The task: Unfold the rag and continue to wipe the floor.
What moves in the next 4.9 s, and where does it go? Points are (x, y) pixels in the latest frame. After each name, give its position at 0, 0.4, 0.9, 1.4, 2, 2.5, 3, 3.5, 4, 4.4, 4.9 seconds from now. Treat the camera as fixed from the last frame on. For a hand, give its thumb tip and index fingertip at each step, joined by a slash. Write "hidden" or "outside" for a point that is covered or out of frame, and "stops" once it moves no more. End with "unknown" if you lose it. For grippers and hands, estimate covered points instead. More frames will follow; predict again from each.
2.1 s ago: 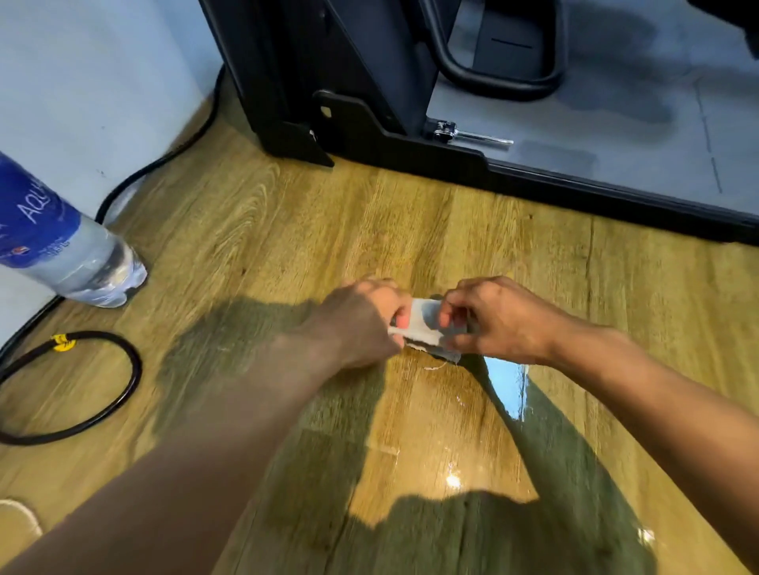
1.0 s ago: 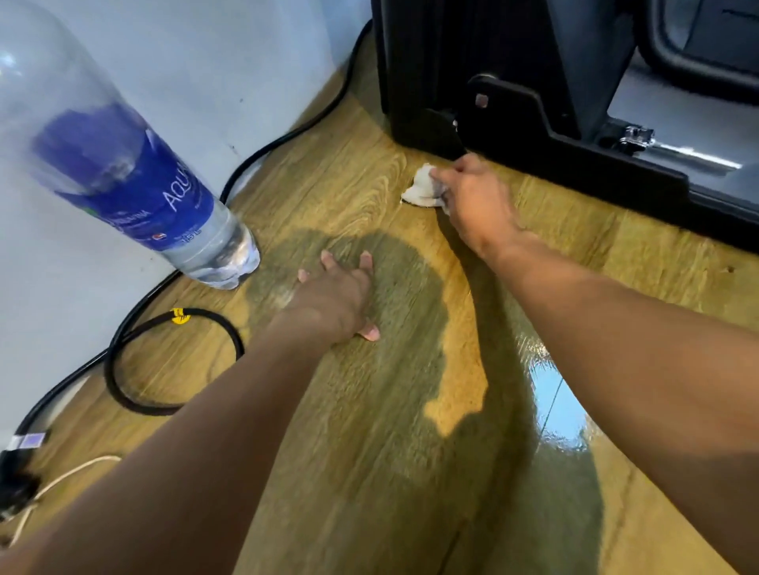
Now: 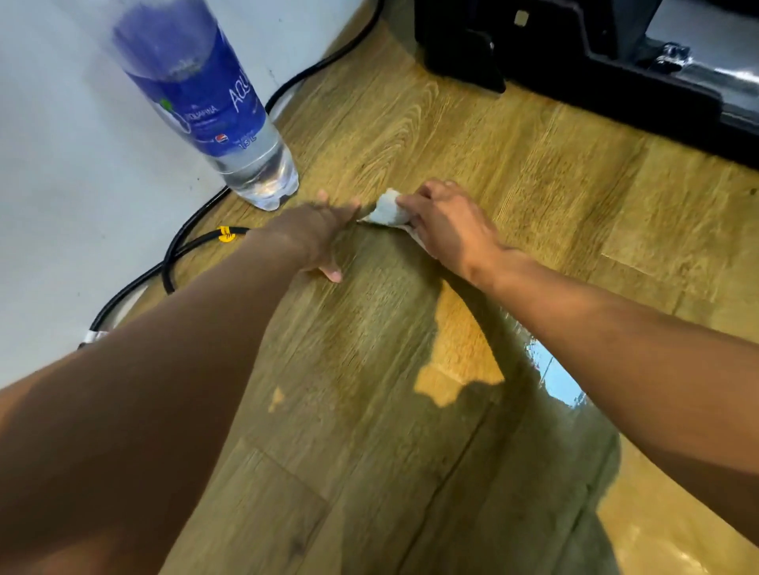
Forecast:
small white rag: (389, 211) (363, 257) (334, 327) (326, 430) (411, 331) (420, 315) (466, 219) (460, 215) (502, 159) (560, 130) (559, 145)
left hand: (332, 281)/(355, 197) (330, 274)/(358, 196) (329, 275)/(357, 194) (333, 274)/(357, 202) (392, 300)/(380, 208) (391, 302)/(380, 208) (391, 302)/(377, 206) (393, 306)/(383, 198) (396, 302)/(392, 191) stops
right hand: (413, 212)/(404, 201) (385, 263)/(374, 247) (358, 355)/(343, 326) (369, 460)/(343, 436) (434, 343)/(426, 325) (447, 336)/(428, 316) (488, 230)/(477, 209) (481, 234)/(469, 213) (532, 155)/(524, 141) (588, 134)/(579, 118) (576, 159)/(575, 143)

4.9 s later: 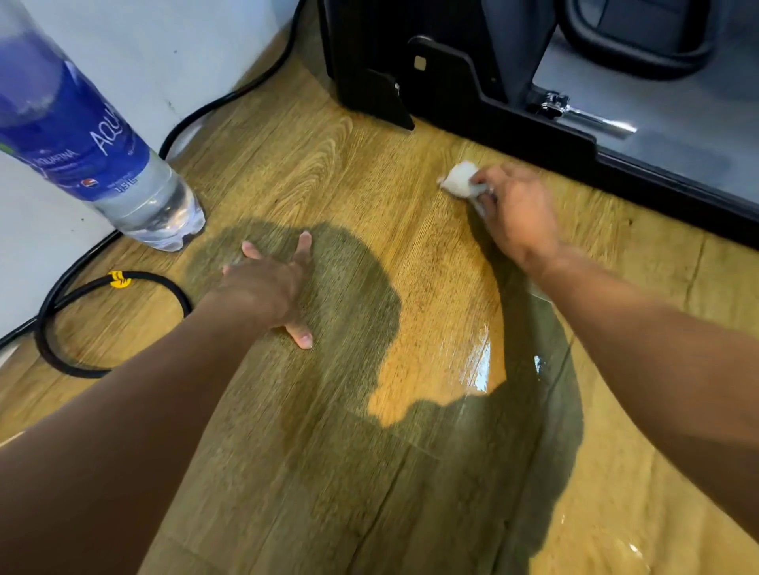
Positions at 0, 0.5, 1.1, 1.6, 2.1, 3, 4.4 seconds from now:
small white rag: (464, 181) (407, 280) (402, 325) (357, 469) (374, 503) (474, 400) (491, 300)
left hand: (312, 345)/(308, 227) (308, 347)/(306, 231) (302, 341)/(336, 272) (326, 394)/(353, 290) (328, 389)/(377, 306) (376, 424)/(449, 329) (400, 427)/(457, 307)
right hand: (479, 195)/(477, 179) (438, 288)/(432, 274) (417, 356)/(409, 342) (384, 485)/(358, 475) (428, 502)/(399, 488) (502, 414)/(496, 393) (513, 319)/(508, 306)

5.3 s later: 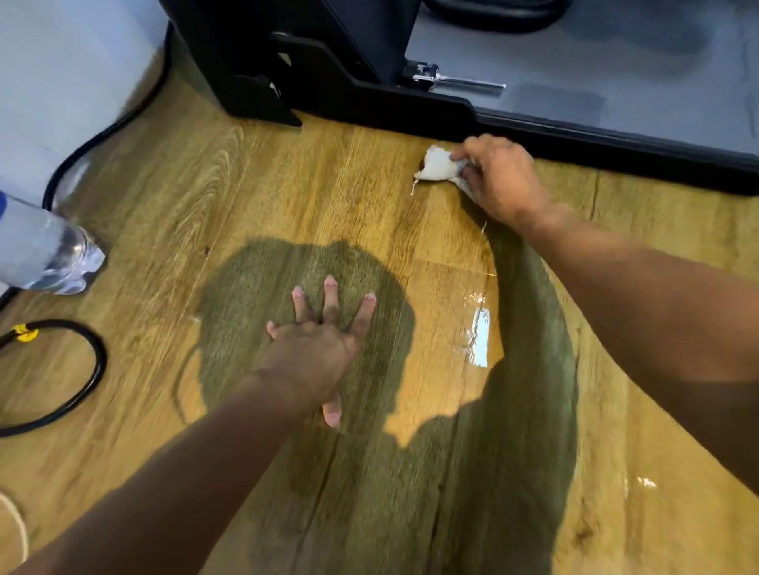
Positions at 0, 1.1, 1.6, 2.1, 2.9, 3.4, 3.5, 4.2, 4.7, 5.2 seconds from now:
small white rag: (442, 167) (453, 266) (452, 320) (440, 438) (495, 438) (503, 419) (511, 423) (536, 255) (541, 221) (560, 200)
left hand: (336, 416)/(368, 290) (331, 418)/(371, 293) (365, 409)/(370, 295) (359, 412)/(399, 317) (399, 412)/(413, 313) (433, 392)/(470, 287) (436, 394)/(471, 288) stops
right hand: (472, 164)/(460, 152) (481, 275)/(472, 259) (484, 335)/(469, 315) (477, 465)/(459, 443) (529, 472)/(514, 446) (541, 454)/(527, 430) (545, 442)/(530, 415) (558, 273)/(552, 255) (564, 237)/(560, 218) (580, 221)/(577, 204)

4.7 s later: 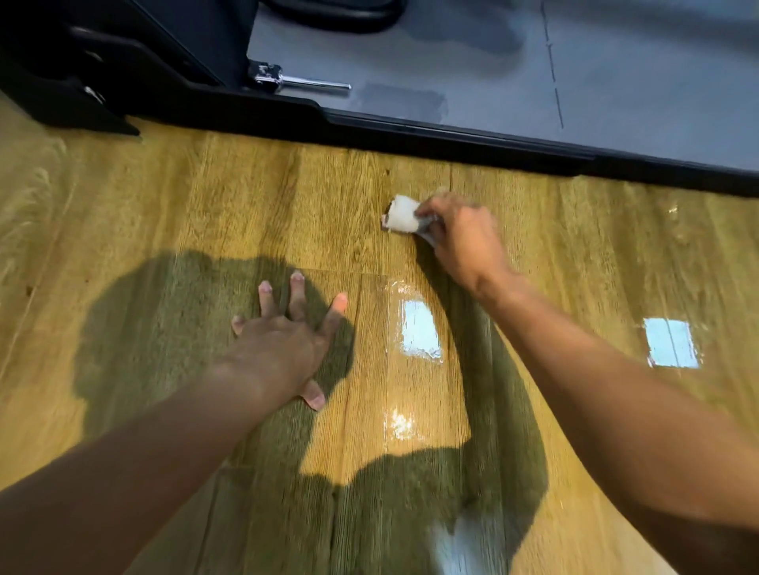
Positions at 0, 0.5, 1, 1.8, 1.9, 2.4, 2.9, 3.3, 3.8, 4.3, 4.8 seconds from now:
small white rag: (404, 216) (419, 194) (408, 319) (420, 416) (413, 484) (456, 464) (471, 362) (479, 272) (479, 189) (496, 186) (493, 288)
left hand: (325, 400)/(342, 289) (326, 399)/(341, 290) (321, 400)/(344, 290) (318, 404)/(343, 292) (319, 405)/(341, 293) (319, 405)/(338, 291) (425, 335)/(428, 245) (432, 330)/(438, 230) (429, 329)/(432, 242) (428, 330)/(433, 237) (430, 331)/(435, 236)
right hand: (426, 229)/(420, 212) (438, 213)/(434, 197) (431, 334)/(426, 316) (445, 427)/(437, 407) (445, 493)/(436, 473) (481, 468)/(469, 444) (495, 367)/(482, 342) (502, 272)/(495, 253) (498, 190)/(490, 178) (509, 211)/(507, 193) (521, 308)/(513, 293)

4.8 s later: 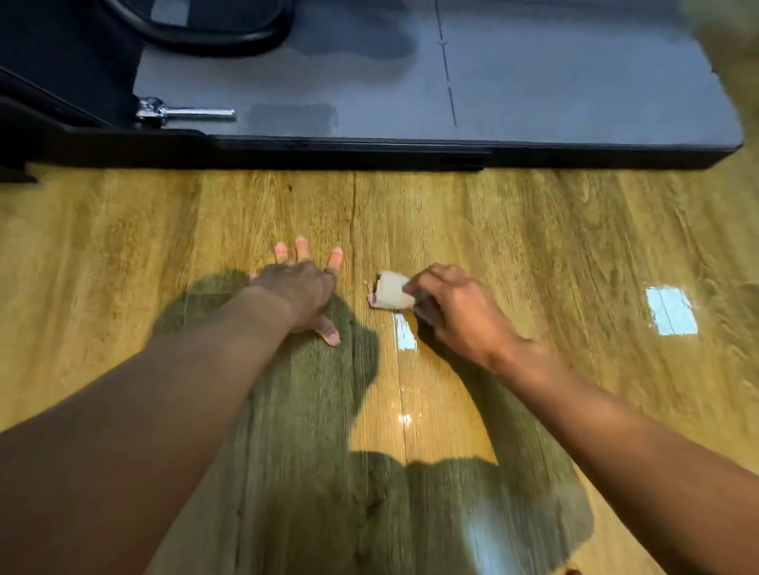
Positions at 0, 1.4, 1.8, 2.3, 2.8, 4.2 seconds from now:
small white rag: (393, 292) (444, 405) (455, 396) (445, 295) (458, 210) (478, 302)
left hand: (337, 340)/(337, 246) (331, 339)/(337, 243) (339, 339)/(333, 250) (407, 329)/(417, 240) stops
right hand: (421, 308)/(412, 294) (478, 407)/(457, 392) (485, 391)/(467, 376) (474, 281)/(461, 273) (478, 209)/(471, 202) (501, 309)/(495, 297)

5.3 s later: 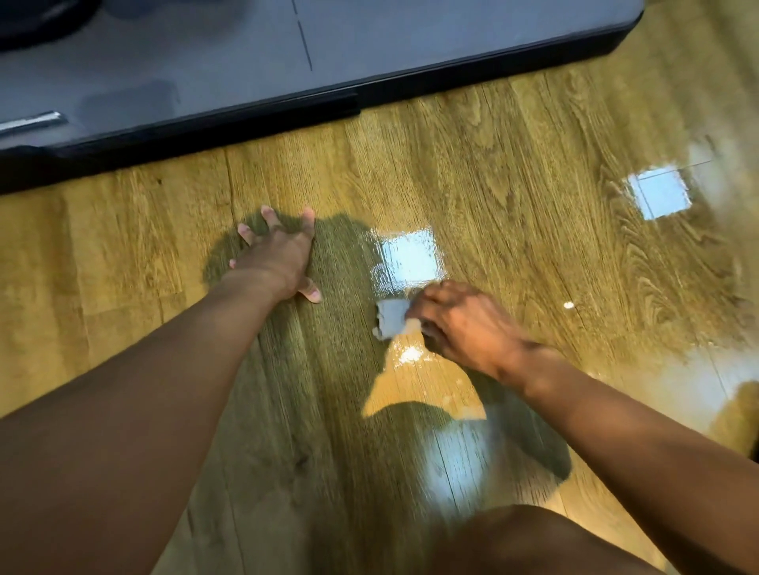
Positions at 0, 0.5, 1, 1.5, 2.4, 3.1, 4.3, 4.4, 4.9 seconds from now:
small white rag: (395, 317) (409, 361) (419, 318) (395, 210) (400, 160) (423, 221) (481, 303) (488, 326) (475, 252)
left hand: (311, 299)/(309, 205) (317, 299)/(311, 206) (314, 296)/(308, 203) (312, 299)/(306, 205) (313, 301)/(306, 204) (313, 298)/(307, 205) (374, 335)/(383, 246) (376, 336)/(385, 238) (373, 339)/(387, 232)
right hand: (434, 338)/(413, 326) (443, 376)/(423, 358) (438, 292)/(414, 281) (420, 210)/(406, 197) (423, 147)/(413, 135) (452, 226)/(441, 217) (513, 297)/(495, 289) (526, 341)/(508, 331) (503, 258)/(492, 243)

